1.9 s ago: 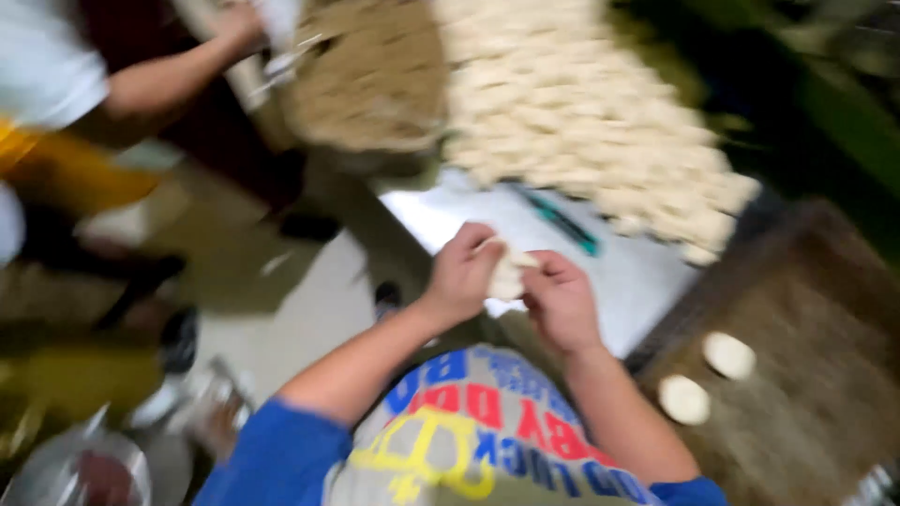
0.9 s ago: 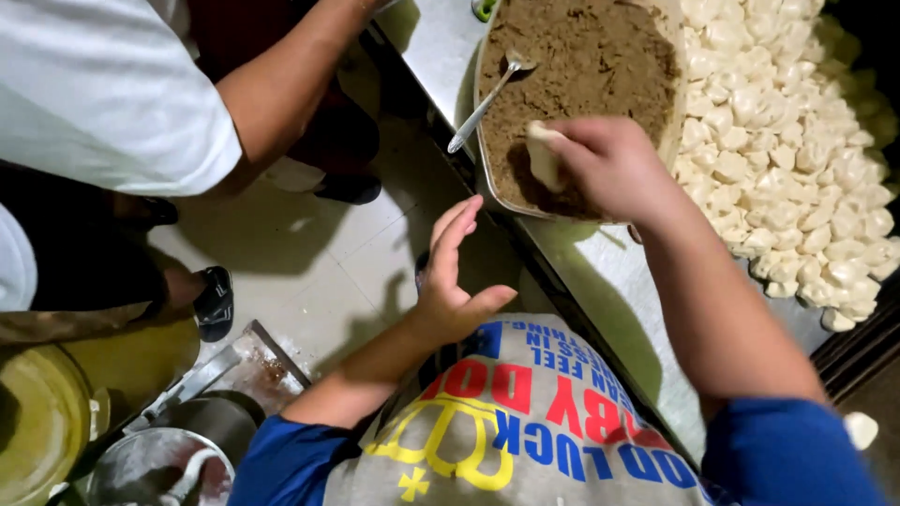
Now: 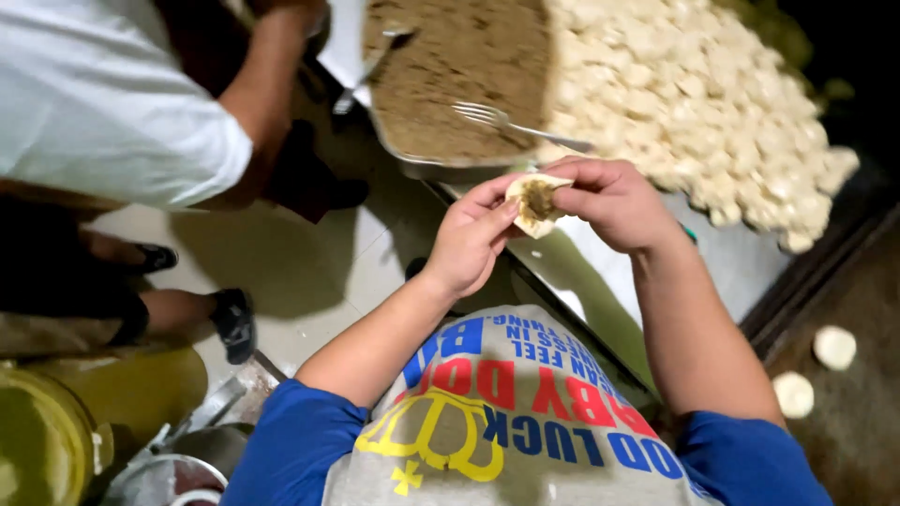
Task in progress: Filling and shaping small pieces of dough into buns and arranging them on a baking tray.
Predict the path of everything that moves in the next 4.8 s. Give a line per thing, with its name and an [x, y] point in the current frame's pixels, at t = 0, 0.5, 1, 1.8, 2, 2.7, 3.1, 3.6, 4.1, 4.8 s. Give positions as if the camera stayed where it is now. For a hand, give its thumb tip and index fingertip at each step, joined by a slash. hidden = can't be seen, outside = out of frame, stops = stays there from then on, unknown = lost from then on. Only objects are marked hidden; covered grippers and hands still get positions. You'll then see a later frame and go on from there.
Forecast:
round white dough bun: [536, 202] [611, 264] [623, 297] [610, 293] [599, 300] [607, 289] outside [873, 304] stops
round white dough bun: hidden hidden hidden hidden hidden hidden hidden [866, 291] [720, 281] [471, 222]
left hand: [520, 205]/[527, 173] [627, 268]/[623, 251] [643, 297]/[652, 287] [604, 283]/[616, 267] [611, 288]/[611, 291] [641, 270]/[658, 254] [779, 254]/[806, 232] [861, 288]/[862, 282] [740, 271]/[709, 260] [493, 299]/[435, 200]
right hand: [554, 200]/[543, 181] [643, 313]/[654, 258] [662, 300]/[656, 288] [626, 314]/[642, 299] [611, 297]/[617, 293] [614, 288]/[626, 285] outside [894, 331]/outside [717, 292]/[721, 288] [486, 218]/[489, 203]

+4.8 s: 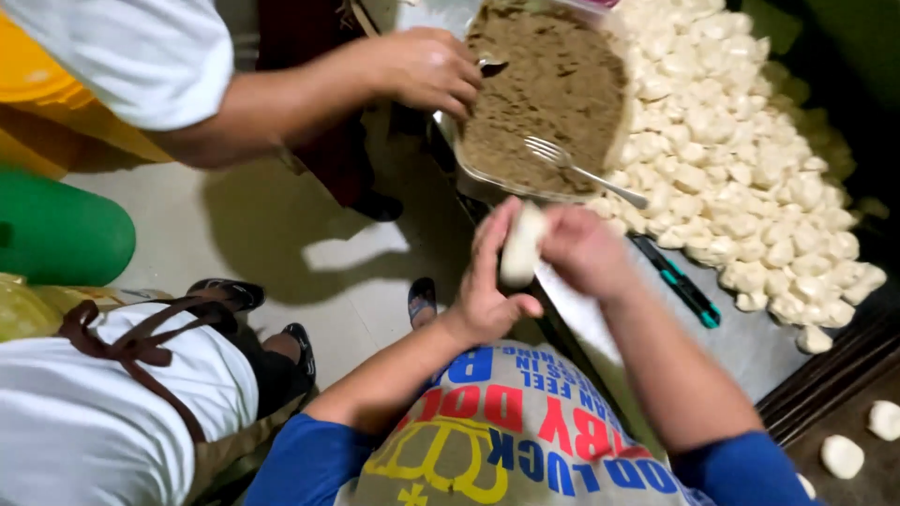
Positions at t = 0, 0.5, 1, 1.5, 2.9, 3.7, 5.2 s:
round white dough bun: [523, 243] [479, 165] [585, 218] [657, 313] [622, 351] [620, 355] [649, 365]
left hand: [537, 318]/[502, 212] [442, 233]/[445, 189] [567, 218]/[586, 188] [658, 312]/[664, 300] [625, 349]/[622, 346] [631, 348]/[638, 346] [679, 368]/[679, 360]
right hand: [533, 244]/[538, 231] [476, 160]/[480, 173] [602, 237]/[597, 203] [683, 352]/[691, 300] [630, 356]/[634, 358] [632, 353]/[645, 348] outside

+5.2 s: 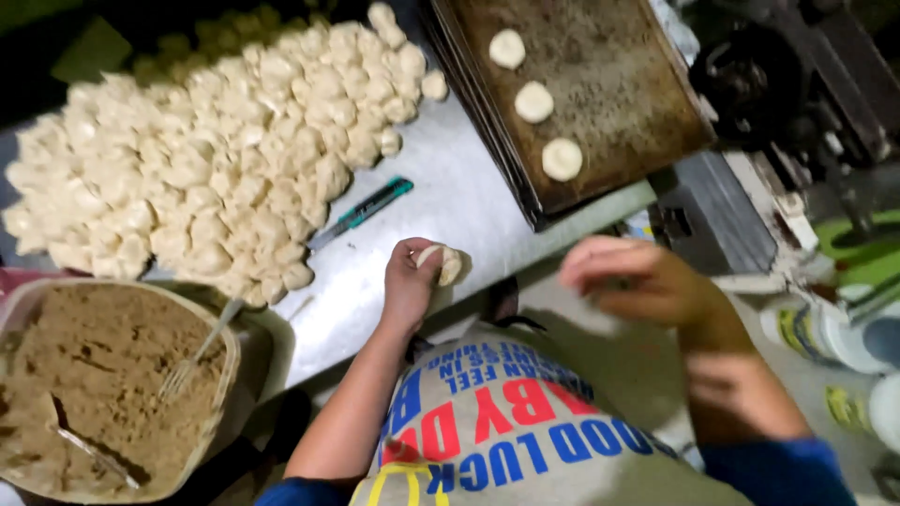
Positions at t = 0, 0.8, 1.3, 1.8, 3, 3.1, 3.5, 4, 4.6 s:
round white dough bun: [440, 263] [495, 17] stops
round white dough bun: hidden hidden [468, 110] [414, 265] [367, 256] [374, 259] [381, 326] [300, 450] [162, 478]
left hand: [437, 252]/[431, 248] [468, 30]/[447, 4] [465, 110]/[457, 105] [379, 269]/[400, 267] [323, 264]/[332, 264] [318, 270]/[335, 270] [338, 338]/[351, 332] [315, 445]/[250, 444] outside
right hand: [598, 305]/[566, 286] [722, 246]/[702, 238] [565, 107]/[555, 89] [420, 284]/[390, 267] [379, 256]/[381, 245] [387, 250]/[387, 239] [370, 305]/[369, 307] [284, 410]/[283, 417] [159, 487]/[172, 472]

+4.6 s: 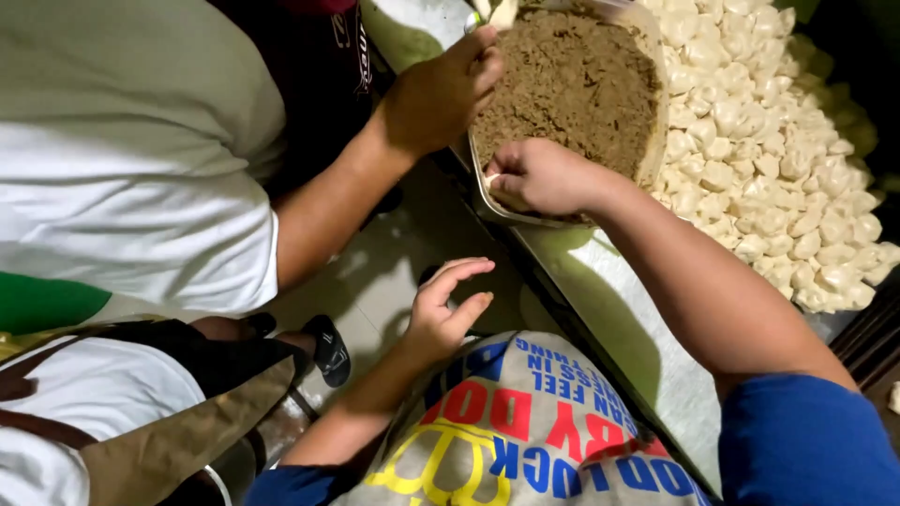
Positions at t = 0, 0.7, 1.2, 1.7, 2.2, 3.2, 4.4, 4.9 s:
round white dough bun: [494, 183] [645, 291] [679, 376] [647, 369] [645, 356] outside outside outside
left hand: [486, 293]/[487, 266] [644, 294]/[652, 264] [682, 369]/[690, 356] [655, 371]/[659, 364] [652, 361]/[654, 356] [703, 387]/[712, 379] [733, 401]/[727, 374] [737, 401]/[727, 376]
right hand: [491, 184]/[494, 187] [660, 308]/[674, 280] [691, 416]/[718, 369] [669, 371]/[665, 367] [647, 364]/[648, 363] outside outside outside

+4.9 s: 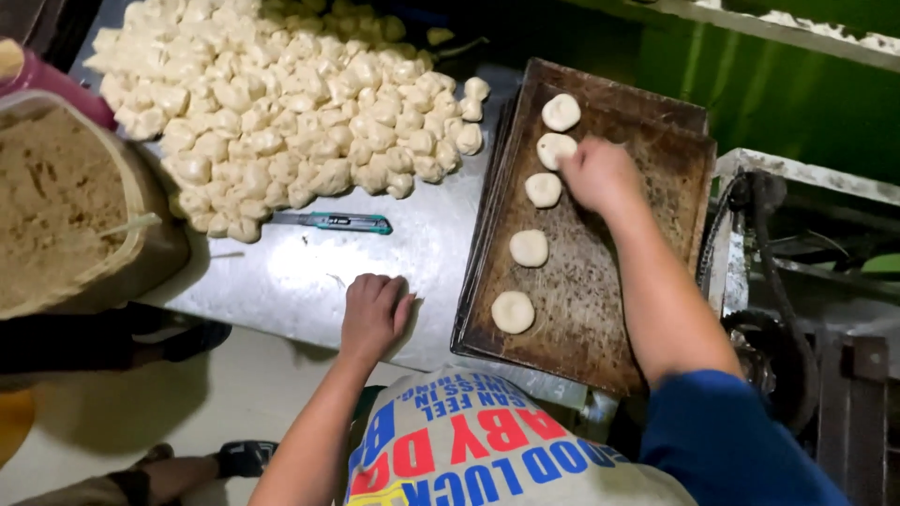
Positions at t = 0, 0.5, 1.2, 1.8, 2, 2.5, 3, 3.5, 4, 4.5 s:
round white dough bun: [543, 190] [533, 204] stops
small white dough piece: hidden hidden hidden hidden hidden hidden hidden hidden [347, 372] [146, 491]
left hand: [412, 297]/[402, 281] [414, 298]/[402, 281] [412, 307]/[404, 290] [407, 311]/[405, 297] [408, 310]/[405, 296] [408, 306]/[402, 289] [430, 255]/[420, 241] [424, 148]/[424, 146] [346, 392]/[343, 372] [116, 460]/[152, 470]
right hand: [567, 159]/[576, 165] [539, 202]/[561, 191] [522, 255]/[537, 242] [493, 267]/[511, 220] [484, 244]/[517, 201] [537, 185]/[558, 140] [547, 204]/[554, 145] [575, 290]/[593, 246] [363, 375]/[352, 340] outside

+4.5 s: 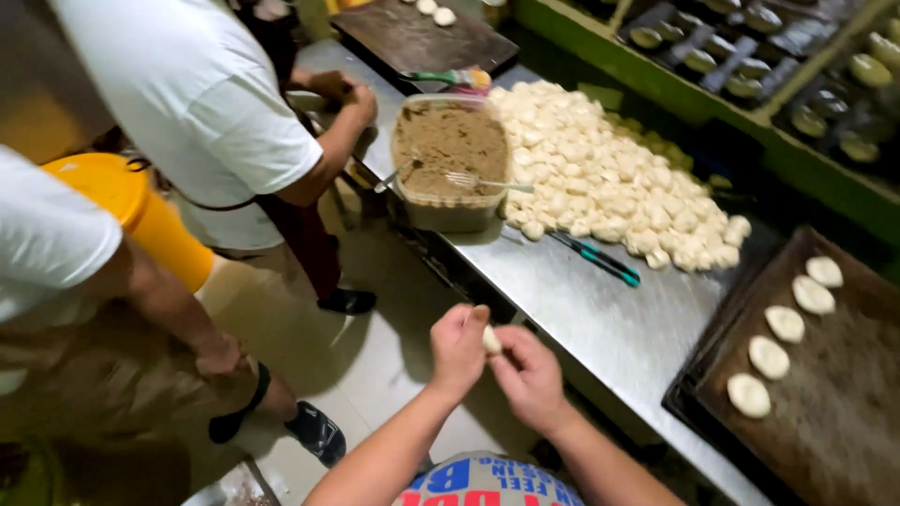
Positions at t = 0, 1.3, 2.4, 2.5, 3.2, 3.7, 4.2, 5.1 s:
small white dough piece: [489, 339] [546, 314] [550, 309] [541, 304] [453, 176] [446, 182] [433, 179] [587, 306]
left hand: [483, 307]/[478, 333] [550, 313]/[541, 315] [585, 315]/[568, 272] [579, 313]/[558, 263] [408, 259]/[414, 247] [401, 255]/[408, 249] [409, 246]/[418, 240] [577, 298]/[582, 287]
right hand: [494, 356]/[488, 342] [545, 301]/[538, 301] [557, 303]/[551, 304] [554, 298]/[545, 299] [452, 182]/[455, 183] [451, 178]/[451, 188] [434, 169]/[439, 174] [596, 298]/[598, 291]

